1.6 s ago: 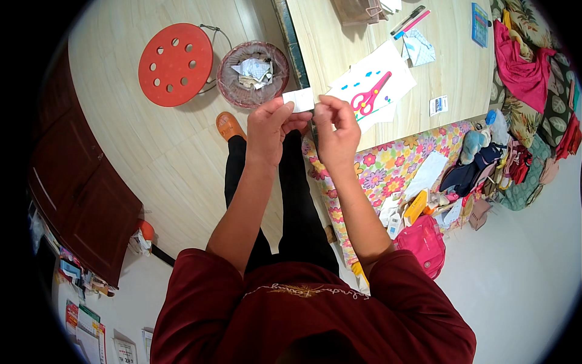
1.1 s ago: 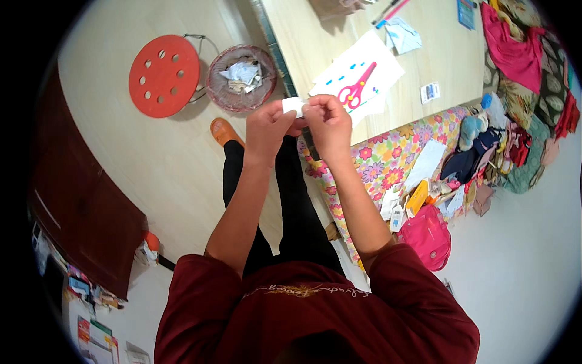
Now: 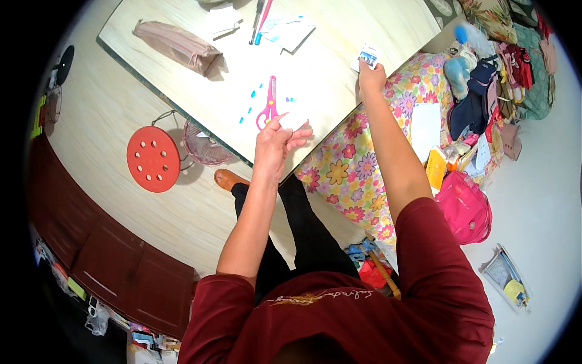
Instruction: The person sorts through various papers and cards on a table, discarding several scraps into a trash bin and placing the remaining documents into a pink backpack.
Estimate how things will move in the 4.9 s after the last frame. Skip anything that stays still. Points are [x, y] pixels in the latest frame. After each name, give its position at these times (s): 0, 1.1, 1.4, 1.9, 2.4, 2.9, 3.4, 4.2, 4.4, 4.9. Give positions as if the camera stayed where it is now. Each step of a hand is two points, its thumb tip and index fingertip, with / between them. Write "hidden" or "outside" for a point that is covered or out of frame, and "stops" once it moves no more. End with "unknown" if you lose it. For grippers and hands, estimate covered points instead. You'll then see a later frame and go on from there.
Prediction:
small folded white paper: [284, 115] [269, 148] [228, 174] [206, 171] hidden hidden hidden hidden hidden hidden
picture playing card with red back: [368, 58] [294, 145] [266, 163] [219, 193] [210, 200] [208, 210] [216, 215] [232, 226] [225, 239] [263, 250]
left hand: [289, 129]/[293, 111] [273, 149]/[276, 141] [225, 178]/[229, 167] [205, 177]/[208, 167] [208, 185]/[218, 182] [204, 183]/[215, 187] [207, 195]/[221, 175] [218, 203]/[231, 201] [211, 212]/[229, 213] [257, 219]/[262, 220]
right hand: [360, 62]/[368, 64] [297, 147]/[293, 149] [273, 160]/[268, 160] [237, 191]/[234, 193] [226, 198]/[225, 199] [227, 213]/[225, 207] [239, 207]/[232, 203] [229, 238]/[235, 235] [224, 238]/[232, 237] [265, 227]/[264, 229]

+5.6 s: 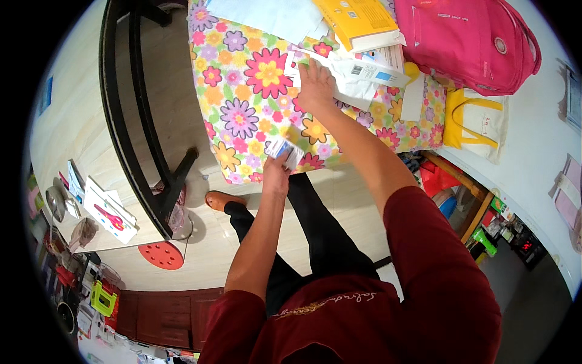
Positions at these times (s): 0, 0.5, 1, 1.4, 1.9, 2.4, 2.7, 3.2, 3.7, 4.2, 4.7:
picture playing card with red back: [286, 152] [279, 128] [279, 128] [279, 128] [279, 128] hidden hidden hidden hidden hidden hidden
cut white cardboard piece: [305, 66] [291, 92] [223, 190] [190, 200] [163, 208] stops
left hand: [284, 152]/[282, 145] [249, 121]/[252, 117] [212, 202]/[215, 197] [174, 236]/[183, 235] [226, 250]/[231, 248] [226, 233]/[230, 228] [222, 236]/[225, 232] [223, 231]/[225, 227] [213, 227]/[216, 223] [211, 234]/[211, 231] [214, 242]/[214, 238]
right hand: [304, 92]/[303, 67] [286, 116]/[277, 101] [253, 194]/[240, 177] [245, 229]/[238, 220] [222, 229]/[223, 227] [215, 175]/[215, 171] [220, 163]/[218, 158] [198, 181]/[199, 180] [174, 211]/[172, 207] [208, 166]/[213, 167] [211, 158]/[214, 156]

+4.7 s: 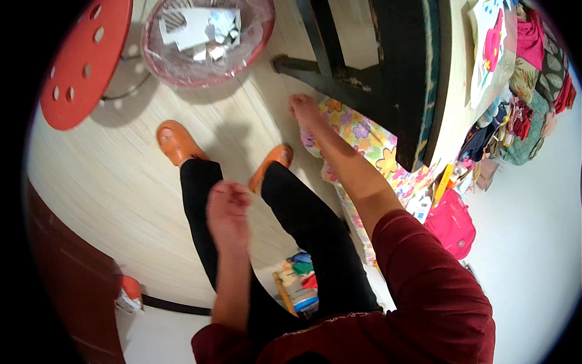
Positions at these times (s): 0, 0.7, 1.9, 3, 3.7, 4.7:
left hand: [218, 188]/[228, 183] [156, 100]/[152, 93] [160, 67]/[160, 58] [158, 61]/[161, 56] [161, 58]/[164, 58] [166, 54]/[169, 50]
right hand: [293, 99]/[291, 99] [340, 37]/[343, 34] [320, 32]/[324, 30] [302, 25]/[304, 20] [332, 58]/[332, 58] [304, 83]/[303, 83]

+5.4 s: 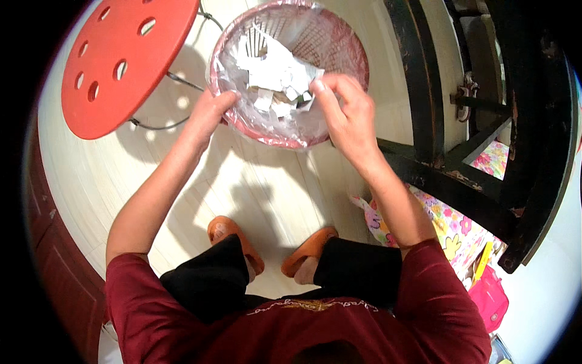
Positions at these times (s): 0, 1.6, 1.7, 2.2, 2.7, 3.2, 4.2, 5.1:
red trash basket with plastic liner: [289, 74] [314, 29] stops
left hand: [235, 95]/[237, 87] [153, 343]/[156, 330] [150, 342]/[153, 328] unknown

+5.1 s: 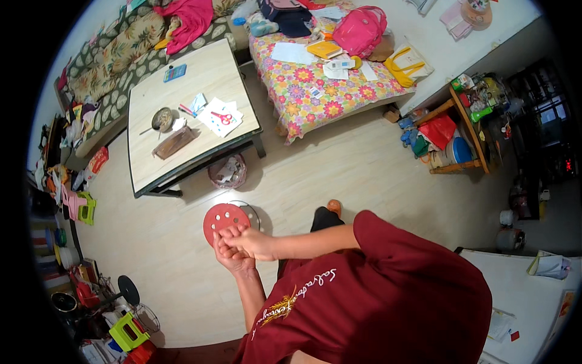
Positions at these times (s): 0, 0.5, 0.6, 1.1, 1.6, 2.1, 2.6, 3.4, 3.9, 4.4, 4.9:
pink backpack: [360, 30] [360, 30] [360, 30] [360, 30] [360, 30] [360, 30] [362, 28] [367, 14] [367, 11] [364, 14] [359, 24]
left hand: [214, 233]/[228, 238] [324, 164]/[331, 174] [350, 153]/[351, 157] [383, 134]/[384, 136] [363, 84]/[365, 93] [373, 51]/[366, 56] [361, 28]/[353, 26] [366, 24]/[364, 29] [361, 14]/[354, 12] [371, 35]/[367, 34] [360, 35]/[355, 33]
right hand: [227, 236]/[220, 242] [341, 187]/[335, 178] [359, 176]/[353, 165] [379, 139]/[371, 134] [369, 88]/[365, 90] [380, 75]/[379, 79] [370, 52]/[367, 53] [375, 24]/[374, 27] [373, 17]/[373, 20] [376, 17]/[375, 21] [367, 48]/[367, 50]

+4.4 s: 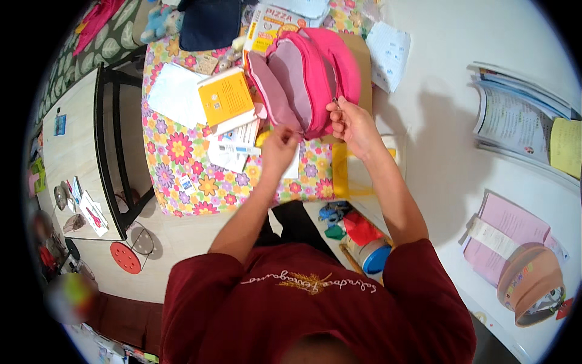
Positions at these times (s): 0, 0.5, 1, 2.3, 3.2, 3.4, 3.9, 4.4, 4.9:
pink backpack: [306, 83] [297, 88] [289, 89] [271, 92] [309, 74] [309, 74] [318, 95] [312, 99] [311, 90]
left hand: [300, 136]/[295, 127] [272, 129]/[265, 119] [264, 122]/[260, 120] [309, 71]/[307, 66] [313, 125]/[299, 111] [325, 112]/[312, 108] [329, 158]/[324, 159] [329, 158]/[318, 160] [334, 119]/[327, 125]
right hand: [343, 101]/[332, 110] [289, 145]/[293, 141] [284, 154]/[288, 157] [282, 157]/[278, 161] [320, 90]/[314, 101] [315, 88]/[313, 98] [329, 90]/[326, 98] [312, 81]/[313, 88] [316, 79]/[317, 85]

